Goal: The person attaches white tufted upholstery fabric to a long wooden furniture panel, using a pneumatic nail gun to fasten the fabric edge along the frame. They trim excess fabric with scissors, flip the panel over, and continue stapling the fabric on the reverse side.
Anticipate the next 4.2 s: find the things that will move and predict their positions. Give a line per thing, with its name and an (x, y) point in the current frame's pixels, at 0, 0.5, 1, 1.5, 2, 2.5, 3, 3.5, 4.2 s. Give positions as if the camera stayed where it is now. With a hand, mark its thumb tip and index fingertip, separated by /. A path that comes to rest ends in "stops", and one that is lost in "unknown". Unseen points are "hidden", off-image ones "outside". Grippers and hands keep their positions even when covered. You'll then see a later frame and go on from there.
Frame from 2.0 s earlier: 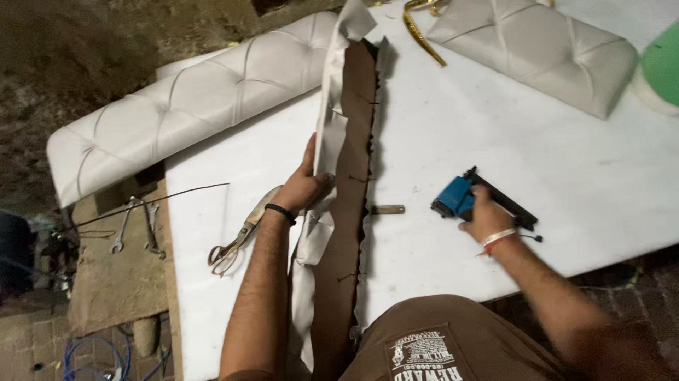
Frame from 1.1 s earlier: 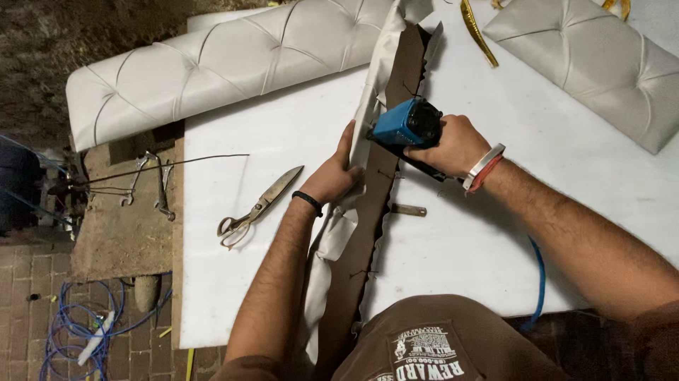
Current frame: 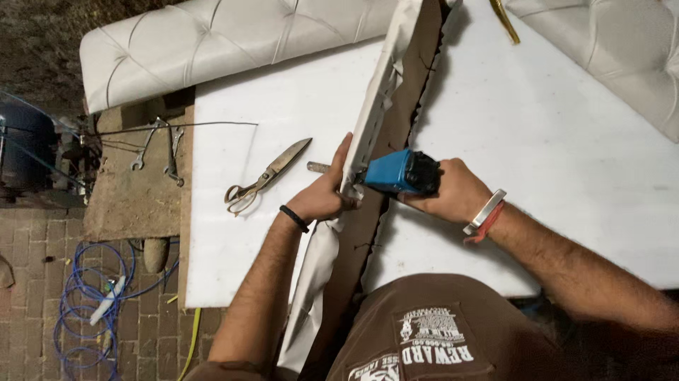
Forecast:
long wooden panel with white tufted upholstery: (369, 169) (376, 172) (378, 164) (394, 149) (380, 154) (384, 158) (388, 157) (389, 153) (386, 148)
blue pneumatic staple gun: (401, 176) (443, 118) (460, 111) (483, 99) (483, 99) (480, 165) (499, 24) outside (453, 37)
left hand: (359, 203)/(349, 131) (355, 204)/(349, 133) (372, 191)/(352, 139) (418, 42)/(416, 34) (404, 70)/(395, 38) (397, 77)/(395, 29) (400, 76)/(399, 27) (399, 83)/(397, 30) (390, 109)/(386, 60)
right hand: (406, 201)/(414, 191) (428, 149)/(437, 135) (445, 146)/(458, 140) (436, 21)/(425, 43) (420, 45)/(408, 53) (449, 203)/(482, 174) (479, 85)/(492, 70) (451, 56)/(461, 40) (443, 95)/(457, 86)

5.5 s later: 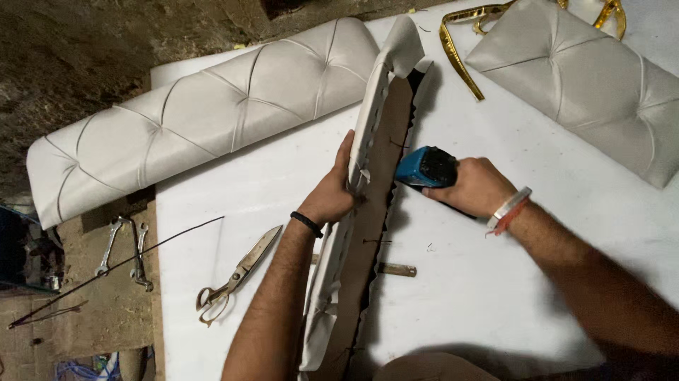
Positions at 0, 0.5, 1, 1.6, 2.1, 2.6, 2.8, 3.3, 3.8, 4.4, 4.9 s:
long wooden panel with white tufted upholstery: (366, 206) (364, 211) (371, 172) (370, 192) (356, 189) (354, 178) (349, 170) (353, 174) (356, 182) (353, 193) (351, 191)
blue pneumatic staple gun: (428, 173) (479, 205) (488, 215) (488, 215) (488, 215) (488, 215) (488, 215) (475, 191) (378, 177) (388, 174) (379, 202)
left hand: (361, 199)/(351, 130) (343, 288)/(326, 223) (366, 161)/(351, 130) (343, 183)/(353, 158) (344, 194)/(329, 160) (350, 172)/(328, 148) (341, 158)/(324, 146) (335, 170)/(309, 173) (341, 174)/(317, 174) (338, 214)/(323, 171) (342, 213)/(325, 163)
right hand: (427, 197)/(446, 191) (462, 231)/(471, 200) (391, 222)/(384, 210) (365, 183)/(355, 184) (360, 181)/(346, 186) (356, 155)/(353, 160) (349, 157)/(341, 156) (461, 204)/(484, 174) (381, 189)/(393, 175) (391, 187)/(402, 175) (388, 212)/(396, 196)

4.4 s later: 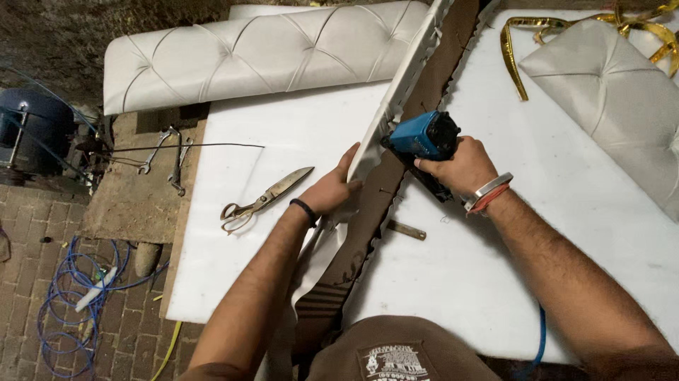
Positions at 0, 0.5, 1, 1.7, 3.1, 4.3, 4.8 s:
blue pneumatic staple gun: (424, 144) (409, 169) (402, 191) (390, 216) (459, 235) (390, 219) (371, 243)
left hand: (362, 185)/(357, 143) (364, 186)/(361, 136) (348, 204)/(341, 166) (335, 235)/(340, 168) (318, 226)/(320, 193) (342, 230)/(334, 183) (327, 257)/(321, 207)
right hand: (419, 168)/(431, 162) (411, 190)/(421, 179) (402, 215)/(416, 206) (389, 236)/(404, 226) (318, 243)/(327, 258) (388, 240)/(398, 224) (371, 262)/(380, 238)

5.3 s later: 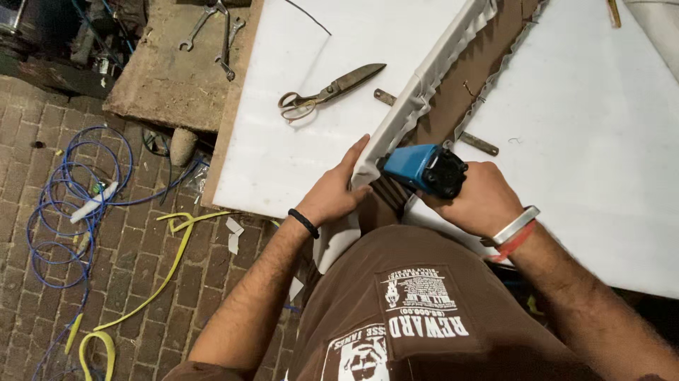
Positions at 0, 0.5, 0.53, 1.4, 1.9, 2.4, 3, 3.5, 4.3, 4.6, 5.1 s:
long wooden panel with white tufted upholstery: (446, 90) (445, 90) (445, 90) (444, 93) (439, 97) (455, 105) (475, 94) (445, 126) (429, 162) (419, 163) (405, 161)
blue pneumatic staple gun: (424, 174) (422, 185) (424, 187) (432, 187) (411, 207) (514, 176) (554, 199) (590, 200) stops
left hand: (369, 191)/(365, 134) (370, 200)/(366, 135) (370, 202)/(366, 134) (365, 210)/(364, 137) (359, 217)/(361, 142) (390, 225)/(387, 145) (410, 215)/(405, 142) (312, 258)/(333, 218) (362, 214)/(332, 181) (361, 216)/(332, 181) (381, 211)/(358, 170)
right hand: (424, 197)/(437, 189) (420, 209)/(432, 199) (420, 211)/(430, 200) (429, 210)/(441, 200) (424, 232)/(427, 215) (508, 204)/(529, 172) (536, 177)/(551, 153) (491, 128)/(461, 98) (437, 212)/(437, 161) (473, 180)/(507, 143) (482, 194)/(527, 152)

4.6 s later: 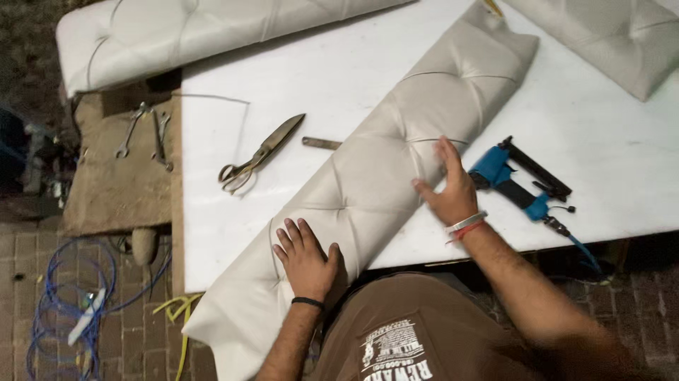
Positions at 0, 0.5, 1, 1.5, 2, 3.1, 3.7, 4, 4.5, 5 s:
long wooden panel with white tufted upholstery: (371, 180) (371, 175) (366, 175) (367, 177) (371, 171) (372, 161) (344, 154) (346, 132) (376, 154) (359, 167)
large metal scissors: (260, 155) (260, 155) (260, 155) (260, 155) (260, 155) (260, 155) (260, 155) (260, 155) (260, 155) (271, 146)
left hand: (337, 244)/(299, 220) (354, 233)/(320, 203) (364, 247)/(317, 204) (362, 251)/(315, 210) (356, 244)/(315, 202) (299, 284)/(275, 255) (244, 229)/(236, 235) (252, 238)/(232, 238) (252, 226)/(238, 225) (273, 163)/(271, 149)
right hand: (422, 182)/(441, 139) (438, 189)/(462, 141) (442, 126)/(445, 120) (425, 106)/(431, 105) (419, 115)/(423, 98) (396, 150)/(394, 116) (372, 185)/(372, 161) (383, 210)/(382, 191) (387, 208)/(383, 186) (345, 216)/(343, 209)

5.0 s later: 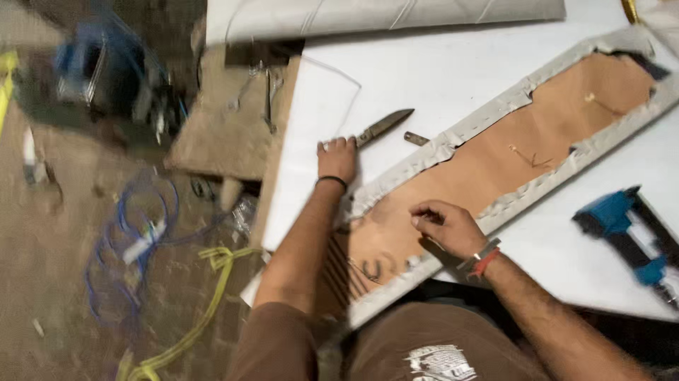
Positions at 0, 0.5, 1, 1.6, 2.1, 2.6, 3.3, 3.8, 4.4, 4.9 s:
large metal scissors: (368, 135) (323, 188) (330, 268) (361, 220) (340, 225) (364, 267) (356, 233) (390, 210) (334, 238) (339, 229)
left hand: (349, 153)/(351, 139) (348, 205)/(346, 208) (372, 241)/(370, 238) (320, 279)/(316, 277) (324, 274)/(319, 276) (329, 270)/(327, 271) (312, 258)/(312, 257) (317, 245)/(312, 246) (313, 241)/(316, 239) (303, 255)/(304, 253)
right hand: (415, 222)/(412, 214) (412, 195)/(380, 197) (375, 272)/(363, 262) (407, 191)/(380, 165) (374, 162)/(343, 171) (408, 237)/(392, 220) (390, 180)/(378, 177) (433, 185)/(422, 169) (361, 185)/(351, 179) (368, 179)/(358, 171)

